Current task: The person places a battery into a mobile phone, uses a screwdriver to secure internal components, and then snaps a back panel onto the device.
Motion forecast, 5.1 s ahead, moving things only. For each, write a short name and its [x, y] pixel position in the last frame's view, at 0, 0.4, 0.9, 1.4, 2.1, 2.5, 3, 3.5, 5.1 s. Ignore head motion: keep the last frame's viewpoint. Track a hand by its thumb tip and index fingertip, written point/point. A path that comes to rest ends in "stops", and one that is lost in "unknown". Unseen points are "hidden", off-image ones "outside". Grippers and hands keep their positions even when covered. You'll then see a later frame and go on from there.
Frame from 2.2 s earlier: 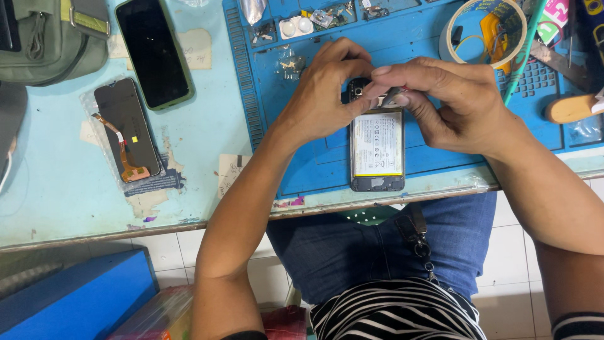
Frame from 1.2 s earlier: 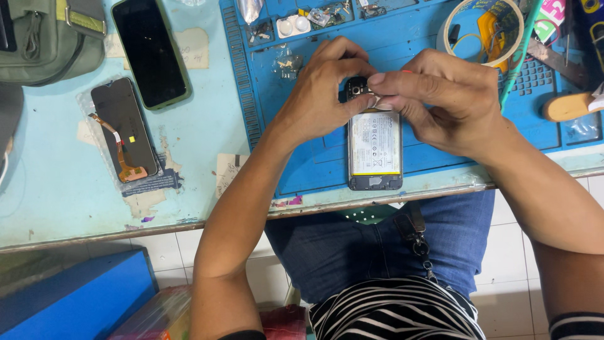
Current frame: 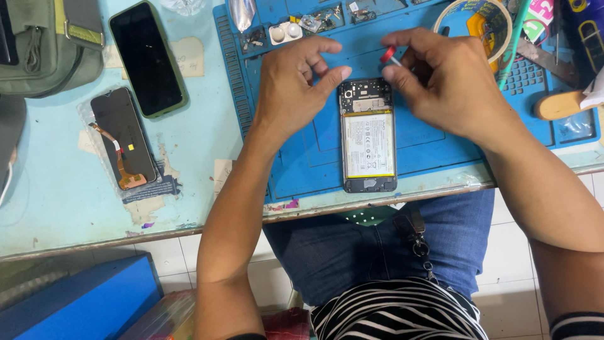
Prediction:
opened phone with exposed battery: [367, 135] [367, 135] [368, 134] [368, 135] [373, 87] [310, 85] [315, 78] [320, 43] [301, 29]
red-capped precision screwdriver: [404, 69] [413, 72] [414, 73] [407, 69] [466, 50] [463, 50] [450, 49] [405, 85] [405, 85]
left hand: [344, 72]/[336, 49] [345, 67]/[336, 45] [361, 145]/[354, 71] [362, 142]/[358, 76] [365, 82]/[368, 59] [300, 48]/[374, 33] [307, 40]/[357, 18] [295, 25]/[291, 6] [258, 14]/outside
right hand: [388, 72]/[390, 40] [381, 105]/[381, 63] [385, 120]/[391, 69] [379, 122]/[392, 74] [406, 48]/[413, 31] [415, 29]/[409, 33] [397, 55]/[400, 30] [367, 39]/[364, 21] outside

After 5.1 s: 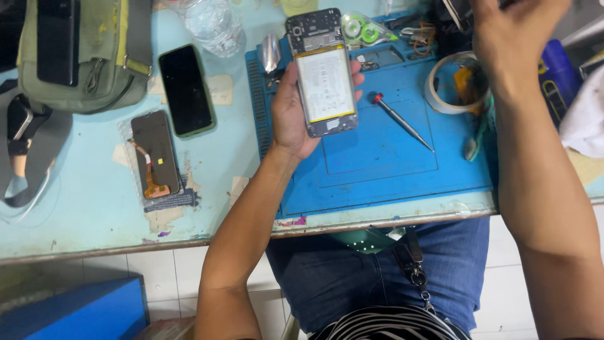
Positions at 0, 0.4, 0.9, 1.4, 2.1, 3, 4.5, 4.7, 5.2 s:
opened phone with exposed battery: [323, 74] [318, 72] [314, 97] [311, 74] [375, 99] [374, 100] [376, 92] [376, 86] [376, 81]
blue-purple phone back panel: [457, 11] [389, 30] [323, 74] [306, 74] [362, 114] [346, 105] [349, 97] stops
left hand: [290, 62]/[340, 48] [285, 62]/[333, 46] [291, 60]/[335, 52] [286, 57]/[328, 46] [385, 130]/[338, 59] [368, 127]/[333, 49] [380, 128]/[324, 47] [382, 132]/[322, 48] [381, 136]/[320, 52]
right hand: [477, 3]/outside [408, 39]/[416, 19] [349, 115]/[339, 82] [378, 72]/[371, 63] [385, 77]/[375, 48] [389, 93]/[369, 41] [375, 81]/[386, 25] [377, 78]/[399, 25] [382, 78]/[387, 30]

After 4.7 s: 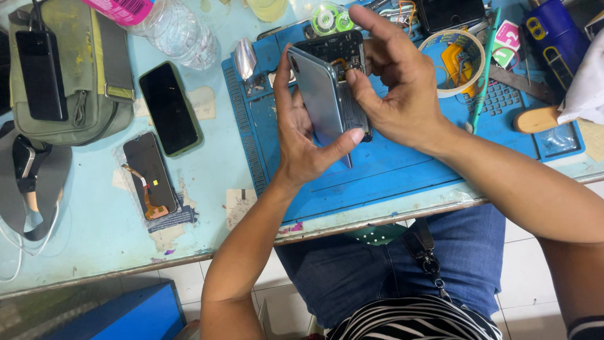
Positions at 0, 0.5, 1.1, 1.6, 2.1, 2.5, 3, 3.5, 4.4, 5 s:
opened phone with exposed battery: [347, 85] [345, 81] [344, 70] [344, 72] [346, 73] [350, 95] [354, 105] [349, 104] [338, 78] [339, 79]
left hand: [359, 134]/[285, 53] [359, 137]/[280, 59] [358, 131]/[284, 54] [357, 133]/[283, 59] [359, 135]/[286, 61] [352, 130]/[291, 50] [360, 125]/[289, 54] [356, 125]/[287, 54] [353, 134]/[273, 67] [356, 134]/[275, 59]
right hand: [350, 75]/[361, 16] [353, 75]/[348, 24] [355, 72]/[343, 27] [354, 81]/[343, 32] [357, 76]/[340, 29] [357, 79]/[338, 30] [354, 93]/[331, 36] [348, 97]/[330, 39] [350, 79]/[339, 33] [354, 82]/[342, 38]

